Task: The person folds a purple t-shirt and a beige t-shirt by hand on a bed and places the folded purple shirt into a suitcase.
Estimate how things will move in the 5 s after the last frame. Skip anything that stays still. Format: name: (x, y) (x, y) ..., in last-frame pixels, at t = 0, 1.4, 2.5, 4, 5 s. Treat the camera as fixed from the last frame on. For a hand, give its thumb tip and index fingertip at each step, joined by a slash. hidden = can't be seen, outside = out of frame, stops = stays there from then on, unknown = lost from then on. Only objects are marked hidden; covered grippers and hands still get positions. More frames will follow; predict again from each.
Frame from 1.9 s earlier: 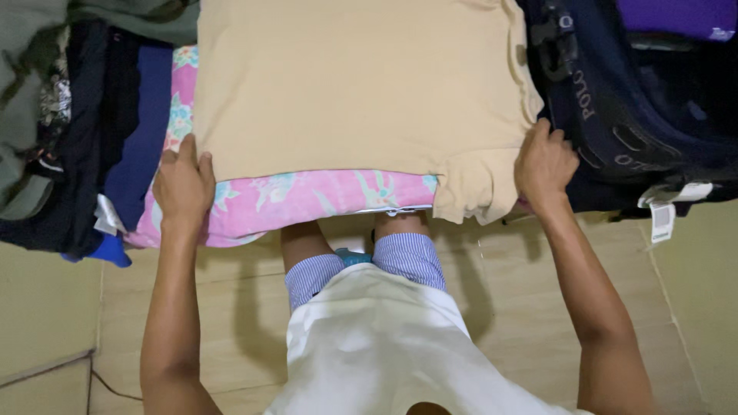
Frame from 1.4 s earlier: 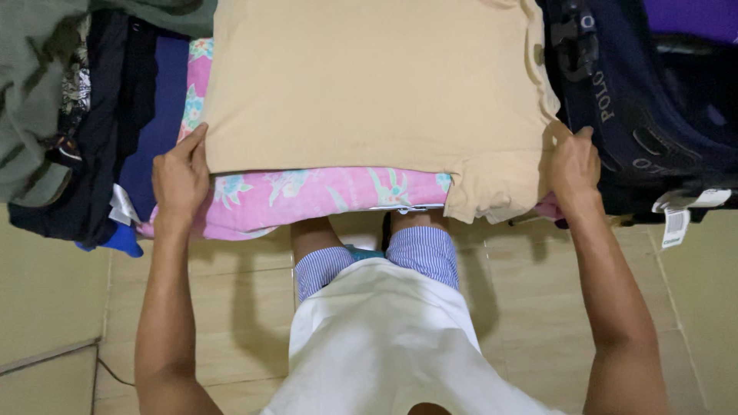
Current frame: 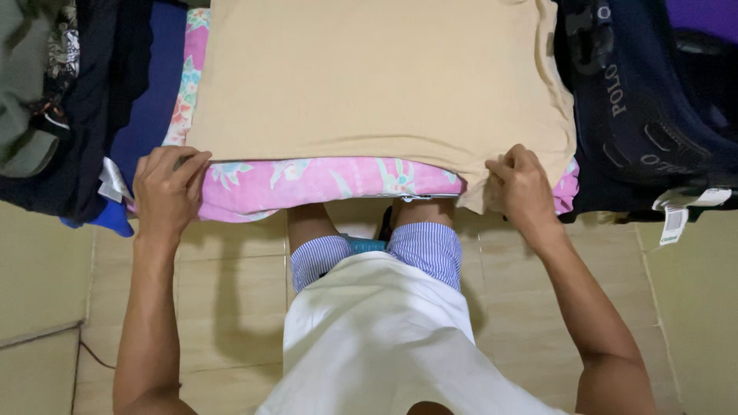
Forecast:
left hand: (208, 166)/(208, 160) (239, 124)/(231, 102) (268, 129)/(238, 85) (300, 39)/outside (301, 38)/outside
right hand: (493, 179)/(487, 165) (362, 143)/(365, 124) (489, 69)/(512, 36) (491, 62)/(514, 40) (456, 20)/outside

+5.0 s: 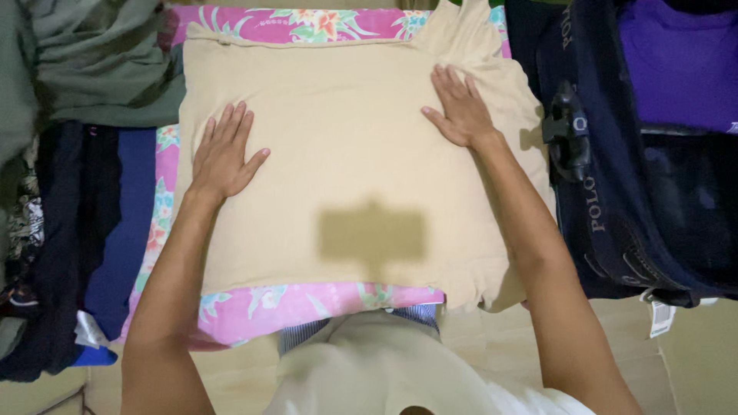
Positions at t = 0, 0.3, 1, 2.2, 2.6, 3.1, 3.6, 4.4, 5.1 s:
beige t-shirt: (360, 156) (360, 156) (345, 158) (336, 154) (338, 147) (358, 160) stops
left hand: (266, 152)/(247, 113) (268, 147)/(249, 108) (400, 28)/(388, 30) (468, 10)/(467, 4) (475, 2)/outside (405, 79)/(403, 40) (287, 88)/(260, 49) (285, 97)/(256, 57) (333, 142)/(313, 99)
right hand: (424, 112)/(436, 74) (460, 98)/(486, 64) (495, 41)/(502, 44) (496, 48)/(501, 47) (479, 50)/(482, 38) (468, 61)/(490, 34) (409, 64)/(429, 31) (457, 114)/(483, 77) (465, 119)/(492, 83)

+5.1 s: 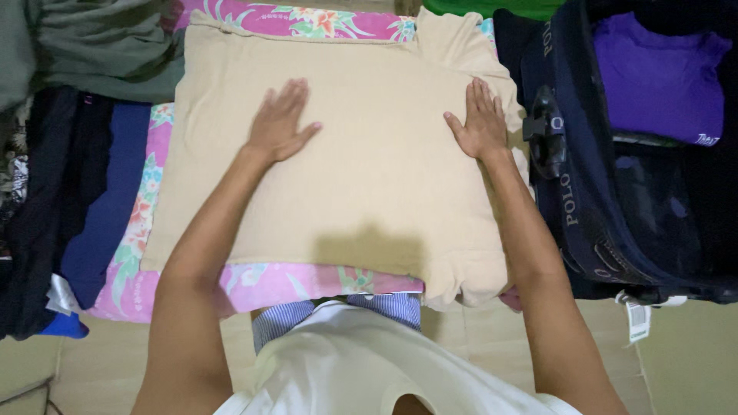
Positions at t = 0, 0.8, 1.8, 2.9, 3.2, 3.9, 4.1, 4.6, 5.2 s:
beige t-shirt: (344, 148) (344, 148) (344, 148) (344, 148) (344, 148) (344, 148) (341, 156) (346, 164) (346, 149)
left hand: (319, 127)/(302, 85) (230, 131)/(210, 95) (307, 162)/(286, 127) (231, 241)/(195, 201) (231, 249)/(190, 209) (323, 285)/(329, 257) (292, 277)/(296, 268) (264, 268)/(272, 258) (225, 248)/(201, 203)
right hand: (446, 115)/(473, 84) (303, 154)/(310, 117) (426, 166)/(453, 134) (461, 204)/(493, 176) (471, 203)/(500, 175) (383, 292)/(385, 246) (411, 289)/(403, 272) (409, 297)/(417, 288) (366, 227)/(374, 183)

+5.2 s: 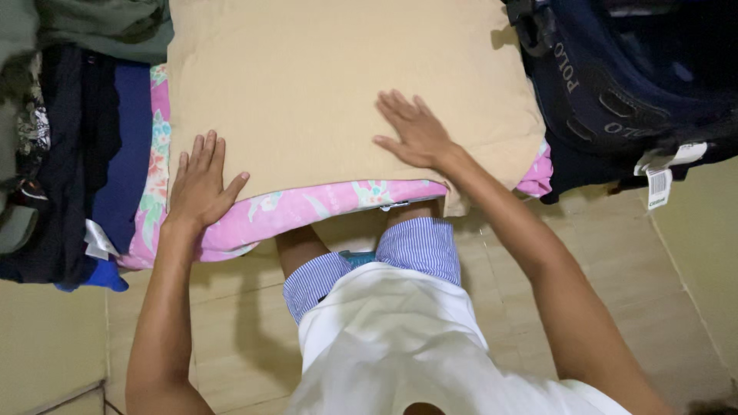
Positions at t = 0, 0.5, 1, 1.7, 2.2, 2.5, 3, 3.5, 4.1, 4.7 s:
left hand: (245, 177)/(217, 138) (248, 167)/(219, 129) (257, 80)/(234, 47) (260, 72)/(237, 37) (264, 62)/(243, 32) (326, 30)/outside (416, 22)/outside (318, 19)/outside (269, 16)/outside (270, 18)/outside
right hand: (376, 141)/(379, 100) (468, 123)/(493, 89) (372, 97)/(377, 68) (383, 44)/(397, 3) (447, 25)/outside (448, 25)/outside (448, 27)/outside (453, 31)/outside (369, 15)/outside (409, 23)/outside

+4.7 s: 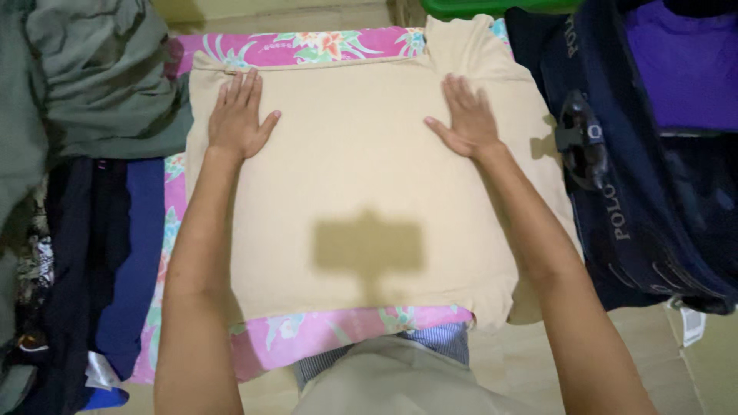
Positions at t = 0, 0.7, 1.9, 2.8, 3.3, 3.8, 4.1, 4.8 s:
left hand: (277, 115)/(256, 76) (381, 152)/(372, 115) (390, 220)/(371, 177) (270, 264)/(228, 225) (274, 265)/(233, 226) (275, 268)/(234, 230) (320, 265)/(286, 225) (361, 287)/(345, 240)
right hand: (427, 123)/(447, 81) (401, 153)/(407, 119) (406, 214)/(411, 174) (368, 248)/(370, 205) (382, 255)/(383, 208) (481, 233)/(498, 192) (482, 234)/(508, 197) (461, 258)/(469, 218)

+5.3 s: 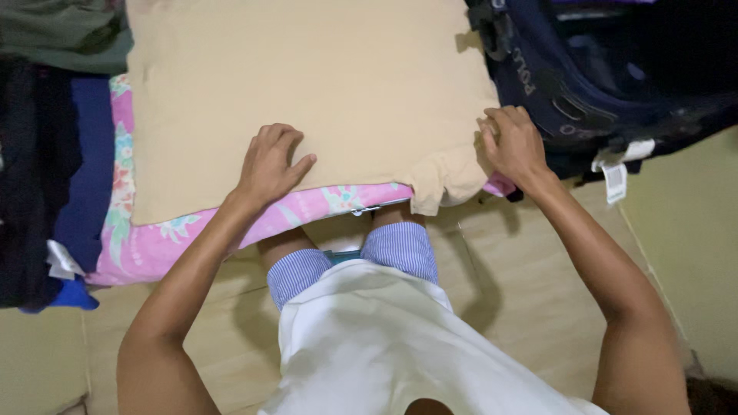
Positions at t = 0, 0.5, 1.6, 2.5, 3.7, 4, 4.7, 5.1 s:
beige t-shirt: (309, 86) (319, 105) (311, 97) (305, 75) stops
left hand: (312, 159)/(298, 137) (413, 203)/(421, 190) (471, 114)/(476, 104) (466, 30)/(466, 27) (461, 43)/(454, 9) (390, 78)/(375, 40) (359, 125)/(343, 87) (288, 144)/(264, 108)
right hand: (484, 128)/(487, 114) (487, 176)/(506, 158) (494, 139)/(501, 133) (480, 75)/(483, 72) (466, 89)/(479, 67) (464, 92)/(478, 67) (362, 116)/(361, 86) (384, 127)/(396, 91)

